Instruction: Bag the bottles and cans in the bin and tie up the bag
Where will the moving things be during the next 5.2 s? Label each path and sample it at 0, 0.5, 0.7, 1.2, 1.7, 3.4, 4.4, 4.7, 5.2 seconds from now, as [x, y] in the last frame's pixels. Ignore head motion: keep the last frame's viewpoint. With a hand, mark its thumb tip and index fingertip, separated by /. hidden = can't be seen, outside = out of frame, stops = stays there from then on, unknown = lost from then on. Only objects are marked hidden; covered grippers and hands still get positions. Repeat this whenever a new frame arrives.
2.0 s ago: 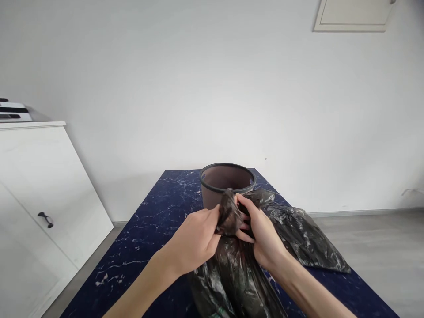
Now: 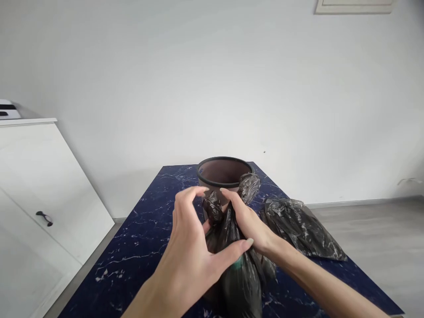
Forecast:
filled black trash bag: [240, 265] [241, 263] [236, 265] [238, 269] [235, 268] [230, 267] hidden hidden [251, 167]
brown waste bin with black rim: [225, 184] [225, 184] [225, 184] [225, 184] [225, 184] [225, 184] [221, 184] [217, 176] [214, 173]
left hand: [244, 231]/[211, 190] [227, 230]/[217, 226] [228, 227]/[225, 233] [237, 227]/[235, 229] [239, 228]/[238, 222] [211, 196]/[212, 207] [228, 191]/[222, 184] [225, 186]/[220, 182] [222, 185]/[219, 183]

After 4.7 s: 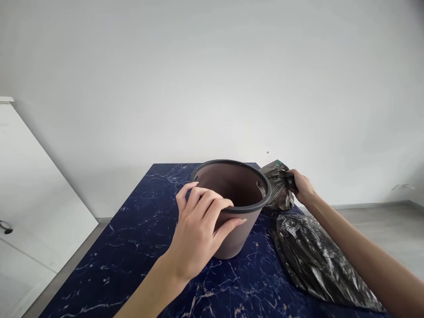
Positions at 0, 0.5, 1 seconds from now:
left hand: [239, 217]/[233, 211] [235, 216]/[231, 214] [226, 218]/[223, 216]

